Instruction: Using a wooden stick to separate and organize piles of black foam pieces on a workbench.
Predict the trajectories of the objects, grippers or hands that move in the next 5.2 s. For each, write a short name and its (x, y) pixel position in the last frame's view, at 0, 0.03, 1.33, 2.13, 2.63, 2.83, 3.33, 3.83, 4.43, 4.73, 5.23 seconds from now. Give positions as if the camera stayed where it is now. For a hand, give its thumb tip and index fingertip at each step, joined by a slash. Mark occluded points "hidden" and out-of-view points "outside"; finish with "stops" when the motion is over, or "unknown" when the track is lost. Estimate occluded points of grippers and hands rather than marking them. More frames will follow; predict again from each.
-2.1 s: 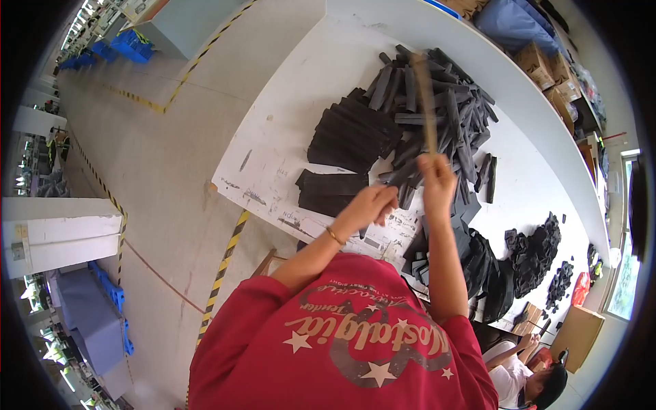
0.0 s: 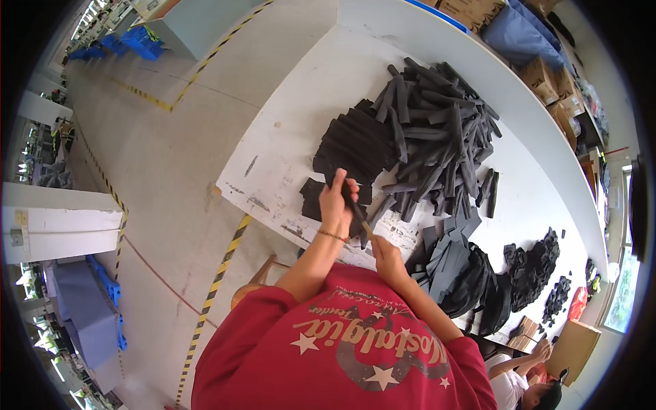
wooden stick: (358, 214) (359, 217) (465, 142) (400, 212) (356, 196) (355, 184) (361, 217) (376, 195) (517, 142) (433, 165) (394, 210)
black foam strip: (346, 196) (347, 196) (423, 189) hidden hidden hidden hidden hidden hidden hidden hidden
black foam strip: hidden hidden (339, 191) (345, 190) (354, 191) (355, 187) (349, 190) (361, 202) (453, 174) hidden hidden
left hand: (342, 171)/(347, 174) (338, 168)/(344, 172) (390, 240)/(389, 252) (357, 193)/(355, 190) (342, 177)/(346, 168) (351, 180)/(358, 179) (342, 163)/(345, 169) (331, 159)/(337, 167) (385, 245)/(379, 256) (357, 199)/(354, 197) (348, 195)/(347, 192)
right hand: (375, 241)/(373, 236) (375, 245)/(373, 240) (449, 158)/(447, 175) (431, 233)/(431, 228) (378, 228)/(372, 229) (373, 220)/(372, 211) (379, 253)/(375, 251) (389, 234)/(395, 225) (488, 160)/(481, 169) (447, 199)/(449, 189) (431, 232)/(429, 223)

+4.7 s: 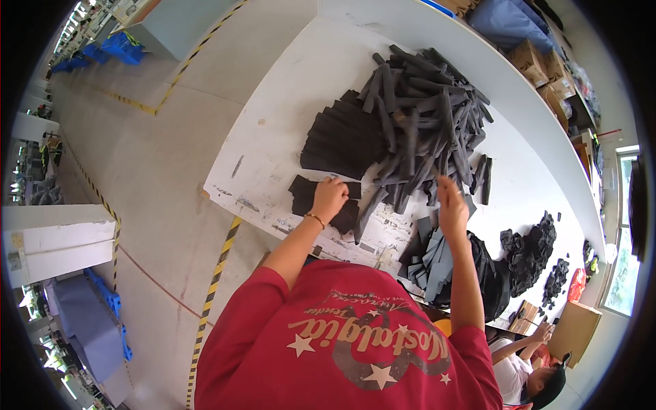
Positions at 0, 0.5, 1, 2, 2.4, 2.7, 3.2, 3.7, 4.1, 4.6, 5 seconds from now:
wooden stick: (425, 156) (387, 203) (341, 193) (368, 175) (350, 170) (490, 126) (434, 182) (388, 222) (383, 221) (349, 200) (343, 206)
black foam strip: (328, 188) (332, 184) (339, 193) (348, 196) (374, 224) (419, 202) (443, 152) stops
black foam strip: hidden hidden hidden hidden hidden hidden (326, 210) (326, 206) (327, 202) (346, 198) (334, 198)
left hand: (348, 193)/(345, 191) (339, 190)/(337, 187) (333, 179)/(342, 177) (321, 161)/(330, 164) (386, 204)/(385, 201) (401, 236)/(403, 252) (340, 222)/(339, 218) (339, 207)/(338, 203) (337, 203)/(337, 200) (343, 194)/(331, 182) (324, 176)/(333, 179)
right hand: (441, 190)/(443, 180) (426, 224)/(423, 214) (364, 224)/(361, 218) (377, 222)/(382, 214) (389, 199)/(392, 201) (458, 156)/(452, 165) (441, 213)/(441, 203) (422, 243)/(420, 236) (420, 242)/(418, 235) (375, 231)/(372, 228) (365, 235)/(364, 228)

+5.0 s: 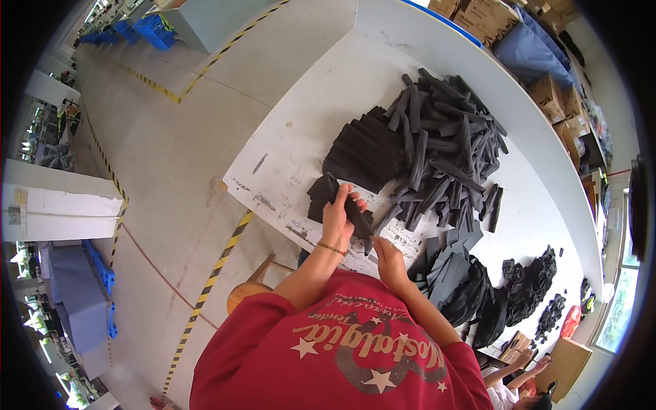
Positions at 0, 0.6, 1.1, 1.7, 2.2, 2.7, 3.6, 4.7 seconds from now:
wooden stick: (358, 216) (408, 237) (363, 193) (488, 139) (400, 237) (370, 212) (407, 262) (512, 148)
black foam strip: (350, 207) (330, 194) (379, 233) (439, 180) (456, 180) (456, 180) (456, 180) hidden
black foam strip: hidden hidden hidden hidden (345, 208) (368, 209) (318, 192) (444, 192)
left hand: (343, 184)/(351, 188) (308, 161)/(319, 163) (398, 225)/(401, 213) (375, 239)/(375, 238) (360, 214)/(360, 211) (375, 221)/(372, 212) (291, 153)/(299, 157) (389, 250)/(385, 259)
right hand: (375, 246)/(375, 239) (408, 279)/(409, 274) (394, 221)/(393, 218) (480, 177)/(483, 176) (428, 263)/(427, 258) (391, 245)/(386, 235) (415, 287)/(415, 284) (478, 172)/(472, 173)

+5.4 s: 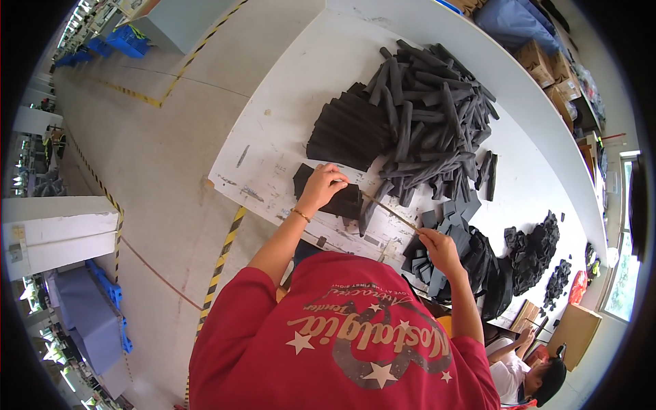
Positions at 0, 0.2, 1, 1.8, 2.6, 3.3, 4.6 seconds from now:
wooden stick: (387, 208) (378, 207) (353, 213) (370, 227) (377, 219) (450, 105) (351, 190)
black foam strip: (330, 186) (335, 187) (336, 193) (348, 196) (330, 184) (408, 182) hidden
left hand: (346, 186)/(346, 182) (357, 192)/(356, 190) (320, 165)/(327, 170) (338, 163)/(347, 171) (303, 156)/(309, 157) (385, 218)/(380, 234) (342, 171)/(335, 162)
right hand: (424, 237)/(422, 232) (406, 227)/(404, 221) (373, 242)/(372, 242) (392, 263)/(395, 264) (398, 264)/(399, 255) (440, 139)/(437, 148) (377, 218)/(375, 211)

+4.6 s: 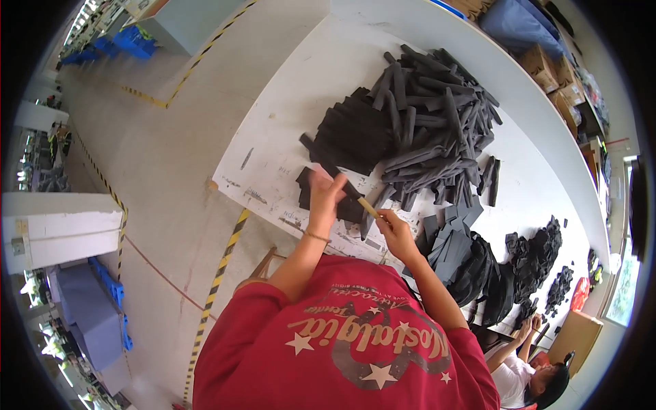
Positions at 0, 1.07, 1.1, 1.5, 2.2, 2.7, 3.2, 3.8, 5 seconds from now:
wooden stick: (354, 194) (356, 182) (356, 184) (371, 226) (367, 183) (460, 118) (426, 164) (392, 217) (353, 204)
black foam strip: (330, 167) (354, 182) (354, 184) (345, 192) (359, 203) (411, 190) (445, 125) hidden hidden
left hand: (345, 175)/(339, 166) (341, 158)/(347, 154) (339, 156)/(345, 152) (285, 142)/(292, 138) (323, 162)/(332, 166) (400, 216)/(395, 231) (353, 205)/(353, 204) (351, 194)/(351, 192) (336, 171)/(339, 175)
right hand: (379, 222)/(377, 215) (374, 218)/(377, 211) (375, 220)/(377, 214) (388, 257)/(389, 258) (377, 231)/(384, 224) (434, 161)/(432, 173) (450, 200)/(449, 195) (429, 243)/(427, 239) (373, 239)/(372, 238)

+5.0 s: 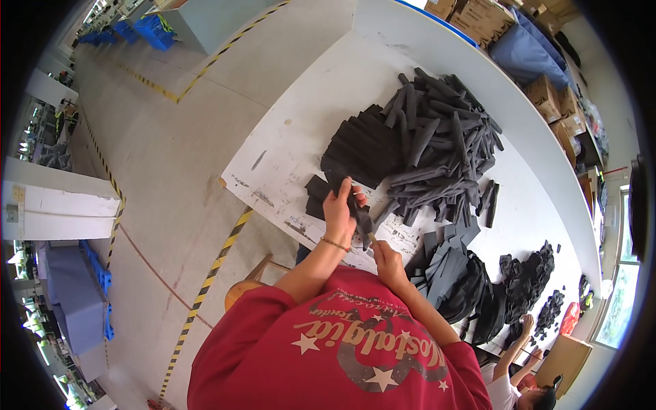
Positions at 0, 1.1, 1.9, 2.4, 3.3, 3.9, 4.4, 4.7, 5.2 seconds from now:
wooden stick: (359, 214) (396, 174) (375, 181) (459, 141) (398, 226) (369, 201) (359, 223) (370, 247) (387, 194)
black foam strip: (351, 200) (371, 210) (376, 231) (418, 207) hidden hidden hidden hidden hidden
black foam strip: hidden hidden hidden hidden (338, 197) (361, 199) (345, 205) (349, 217) (365, 208)
left hand: (348, 180)/(350, 184) (346, 176)/(356, 180) (380, 201)/(388, 197) (405, 224)/(407, 236) (349, 200)/(350, 197) (381, 218)/(384, 207) (341, 183)/(346, 186) (333, 181)/(337, 185) (340, 171)/(346, 176)
right hand: (375, 249)/(374, 248) (388, 220)/(390, 217) (386, 228)/(389, 221) (437, 188)/(438, 193) (424, 251)/(423, 249) (386, 231)/(384, 221) (372, 245)/(373, 245) (387, 274)/(390, 277) (388, 231)/(396, 226)

